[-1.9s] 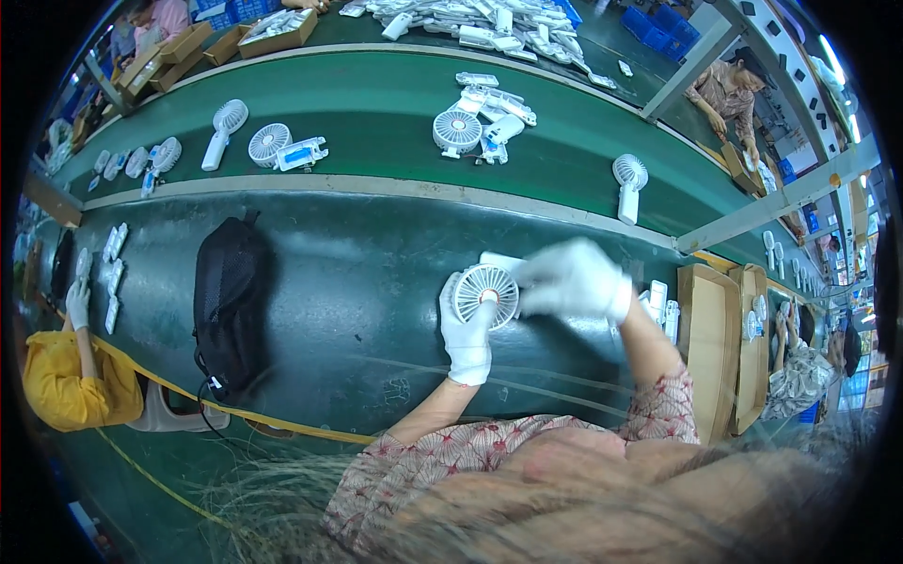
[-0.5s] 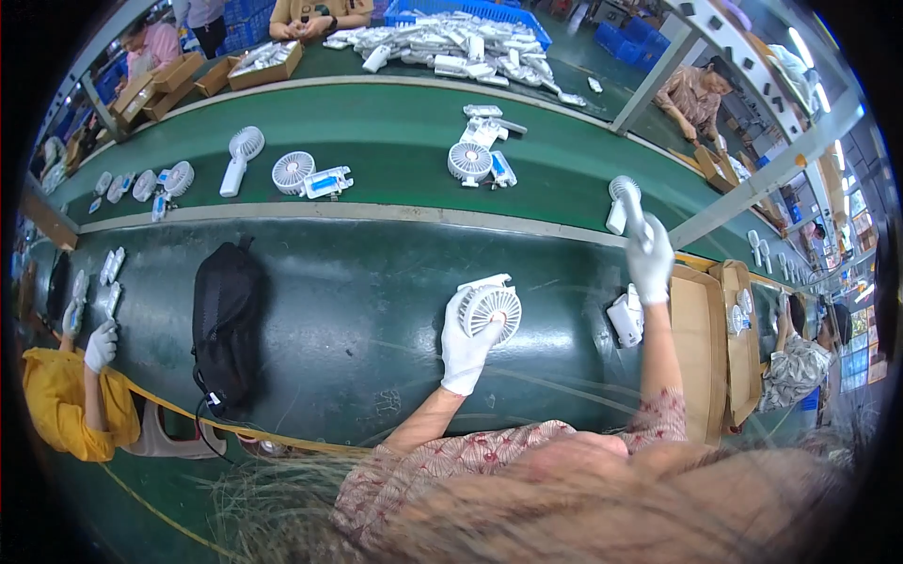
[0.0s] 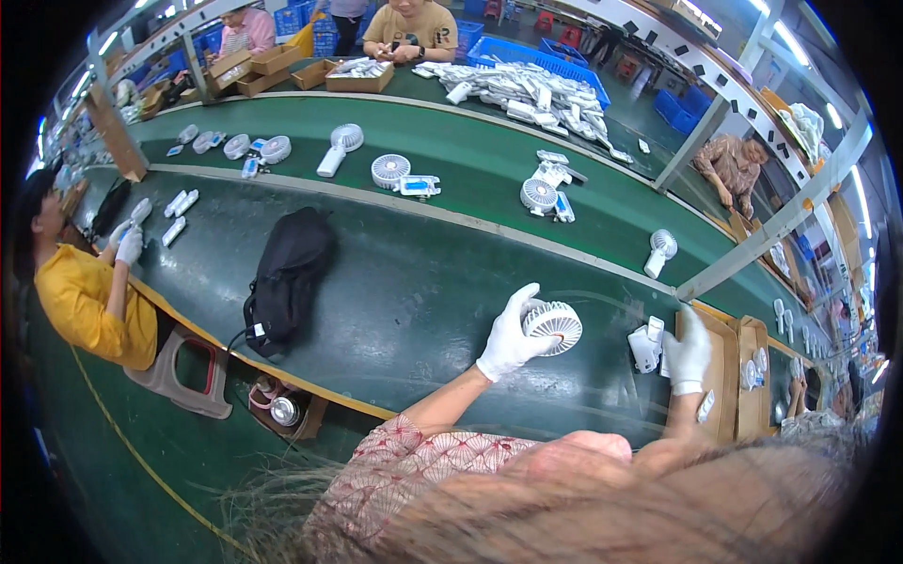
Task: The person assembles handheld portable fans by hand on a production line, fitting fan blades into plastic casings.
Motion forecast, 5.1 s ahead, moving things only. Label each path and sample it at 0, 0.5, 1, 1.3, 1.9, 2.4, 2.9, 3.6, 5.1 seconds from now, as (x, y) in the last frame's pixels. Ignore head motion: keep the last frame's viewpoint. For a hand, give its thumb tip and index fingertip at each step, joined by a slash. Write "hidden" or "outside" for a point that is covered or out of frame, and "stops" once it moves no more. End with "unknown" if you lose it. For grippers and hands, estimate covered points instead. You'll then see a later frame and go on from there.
white handheld fan: (552, 329) (567, 305) (589, 284) (572, 290) (578, 286) (592, 296) (598, 298) (555, 302) (583, 321)
left hand: (558, 343)/(535, 287) (561, 352)/(550, 289) (568, 373)/(562, 342) (572, 387)/(556, 386) (548, 369)/(548, 363) (531, 333)/(540, 317) (533, 334)/(539, 325) (540, 349)/(547, 341) (582, 337)/(591, 347)
right hand: (673, 335)/(684, 308) (587, 296)/(577, 284) (619, 282)/(600, 264) (596, 282)/(581, 270) (605, 282)/(592, 264) (624, 297)/(601, 278) (627, 301)/(607, 283) (567, 295)/(568, 279) (604, 356)/(600, 338)

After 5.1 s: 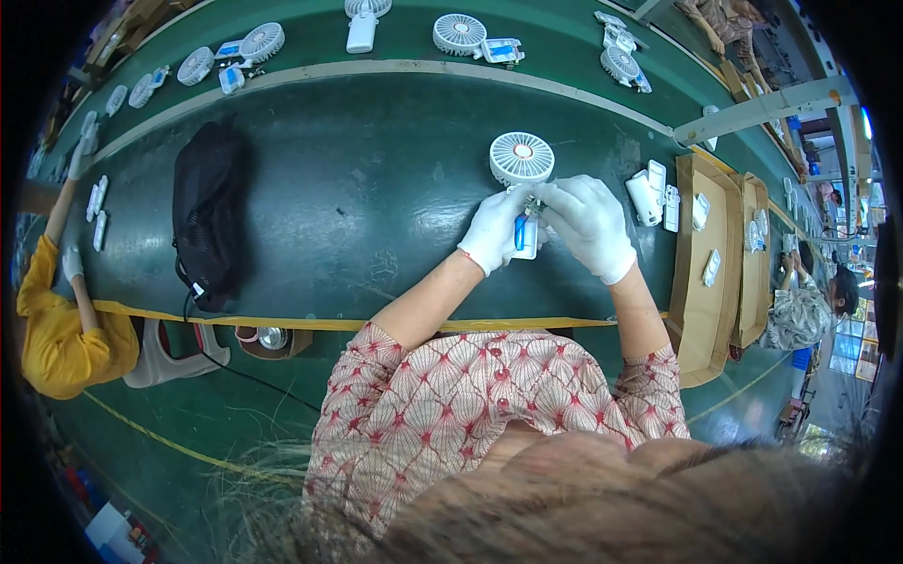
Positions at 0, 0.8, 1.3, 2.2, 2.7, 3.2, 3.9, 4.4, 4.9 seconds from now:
white handheld fan: (522, 164) (525, 166) (526, 168) (536, 178) (534, 165) (518, 156) (511, 153) stops
white plastic handle cover: (656, 178) (656, 178) (656, 178) (656, 178) (656, 178) (656, 178) (561, 201) (550, 200) (533, 207)
left hand: (525, 183)/(540, 193) (524, 184)/(547, 208) (526, 188)/(546, 209) (556, 246)/(556, 216) (535, 200)/(547, 193) (522, 192)/(531, 197) (520, 188)/(537, 189) (522, 189)/(535, 184) (498, 166)/(536, 174)
right hand: (554, 211)/(544, 189) (553, 211)/(545, 194) (549, 218)/(540, 200) (548, 237)/(541, 214) (545, 212)/(537, 184) (654, 168)/(666, 147) (560, 217)/(567, 185) (554, 226)/(542, 204) (524, 239)/(547, 175)

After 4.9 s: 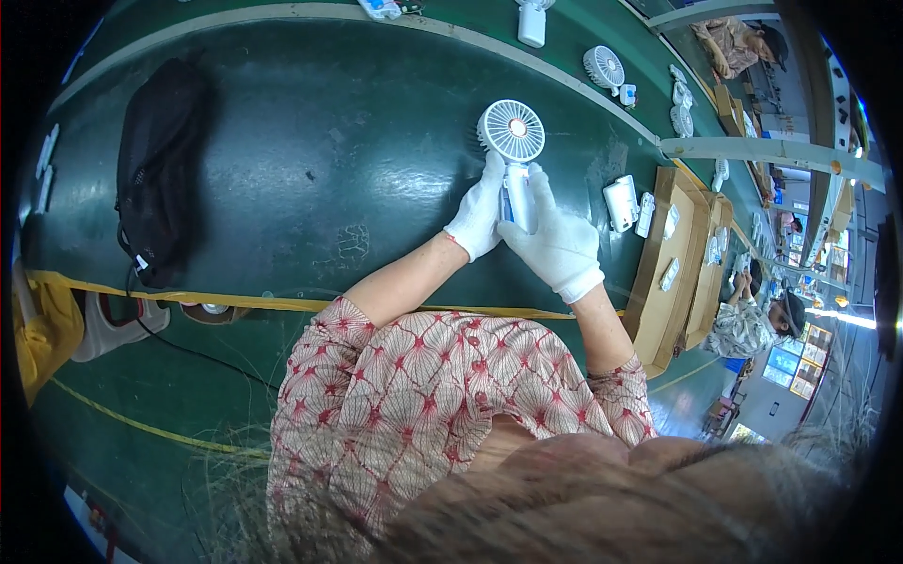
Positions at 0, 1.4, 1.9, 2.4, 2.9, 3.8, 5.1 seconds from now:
white handheld fan: (512, 135) (602, 155) (611, 143) (603, 71) (689, 111) stops
white fan with open handle: (604, 66) (604, 66) (604, 66) (604, 66) (604, 66) (368, 65) (236, 165)
white handheld fan: (600, 10) (600, 10) (600, 10) (600, 10) (600, 10) (600, 10) (490, 169)
white plastic handle cover: (521, 197) (566, 204) (576, 200) (611, 131) (687, 136) stops
left hand: (491, 149)/(525, 162) (516, 193)/(521, 174) (521, 192)/(524, 169) (518, 179)/(507, 149) (521, 190)/(526, 174) (520, 180)/(519, 180) (533, 215)/(539, 206)
right hand: (505, 229)/(540, 167) (502, 217)/(507, 200) (518, 208)/(510, 213) (558, 140)/(559, 119) (616, 52)/(639, 44) (356, 103)/(374, 28) (475, 157)/(495, 86)

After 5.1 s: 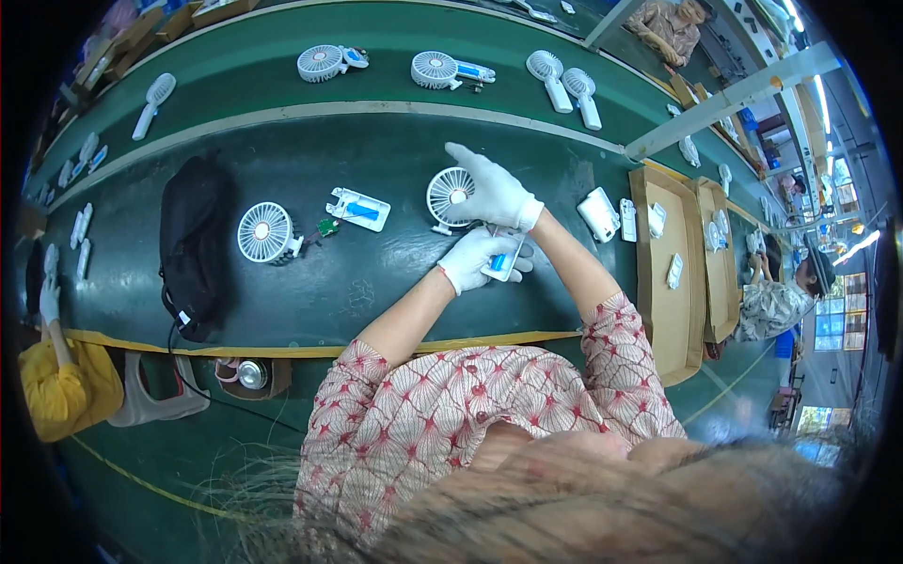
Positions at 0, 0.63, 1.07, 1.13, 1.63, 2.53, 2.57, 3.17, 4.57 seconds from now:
white handheld fan: (454, 197) (531, 232) (533, 195) (529, 194) (480, 185) (489, 192) (489, 192) (488, 192) (501, 180)
left hand: (519, 241)/(525, 234) (512, 233)/(521, 226) (526, 247)/(529, 246) (522, 243)/(527, 244) (493, 211)/(508, 224) (495, 210)/(517, 234) (495, 210)/(518, 233) (498, 216)/(514, 232) (501, 221)/(510, 223)
right hand: (458, 204)/(462, 144) (542, 239)/(535, 181) (538, 199)/(535, 162) (533, 198)/(532, 161) (523, 239)/(517, 211) (521, 236)/(511, 222) (521, 236)/(511, 222) (516, 241)/(508, 231) (518, 231)/(504, 203)

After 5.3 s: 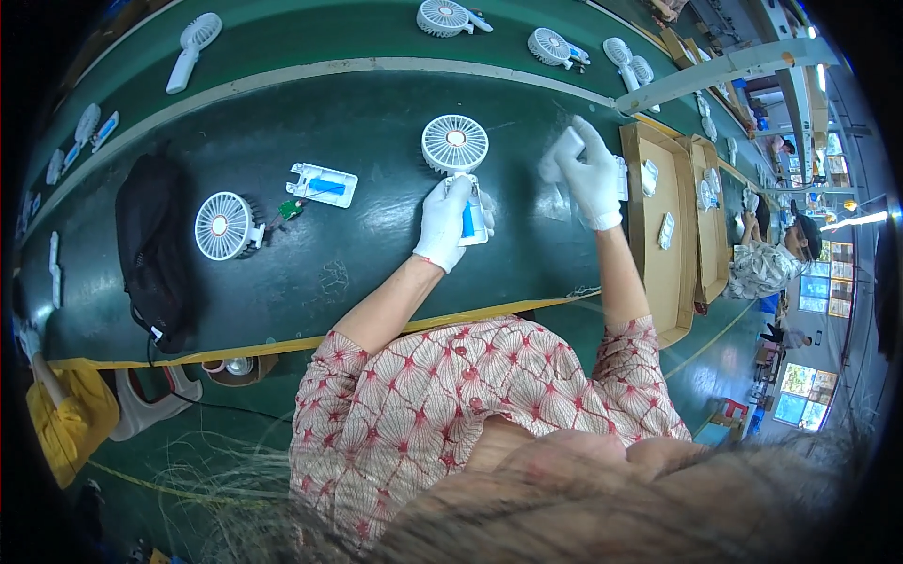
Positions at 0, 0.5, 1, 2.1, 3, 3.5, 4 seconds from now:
white handheld fan: (454, 149) (435, 150) (430, 149) (439, 155) (452, 160) (456, 166) (420, 151)
white plastic handle cover: (562, 154) (485, 183) (483, 194) (479, 204) (492, 210) (488, 215) (469, 202)
left hand: (466, 179)/(477, 184) (458, 179)/(470, 176) (444, 167)/(475, 163) (489, 191)/(488, 185) (502, 210)/(484, 182) (513, 221)/(483, 195) (452, 178)/(454, 163)
right hand: (565, 151)/(585, 113) (485, 217)/(478, 195) (482, 223)/(495, 163) (478, 252)/(488, 195) (501, 248)/(503, 183) (498, 260)/(501, 193) (468, 226)/(480, 162)

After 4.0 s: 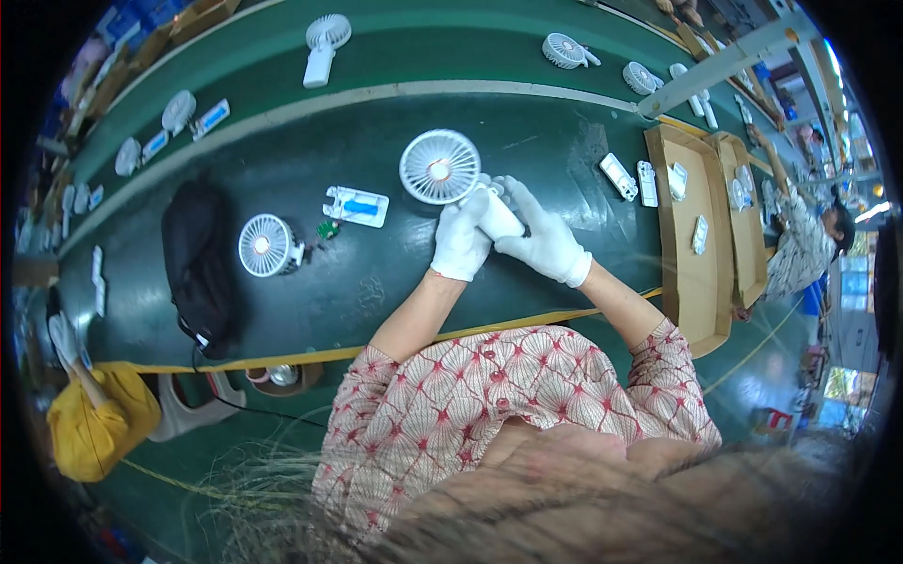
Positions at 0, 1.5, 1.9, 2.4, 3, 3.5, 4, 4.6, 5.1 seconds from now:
white handheld fan: (443, 169) (474, 112) (524, 11) (556, 24) stops
white fan with open handle: (564, 51) (564, 51) (564, 51) (607, 66) (516, 202) (517, 170) (586, 111) (504, 179) (529, 162)
white plastic handle cover: (497, 216) (519, 156) (535, 40) (570, 53) stops
left hand: (482, 193)/(484, 179) (493, 198)/(475, 164) (501, 216)/(502, 198) (508, 213)/(510, 196) (531, 225)/(503, 170) (524, 216)/(478, 145) (480, 222)/(492, 153) (502, 195)/(507, 178) (528, 216)/(534, 212)
right hand: (500, 240)/(509, 177) (509, 180)/(504, 155) (535, 53)/(554, 33) (595, 58)/(620, 52) (522, 218)/(528, 172) (526, 175)/(519, 127) (613, 113)/(573, 90) (532, 182)/(505, 147) (542, 158)/(534, 149)

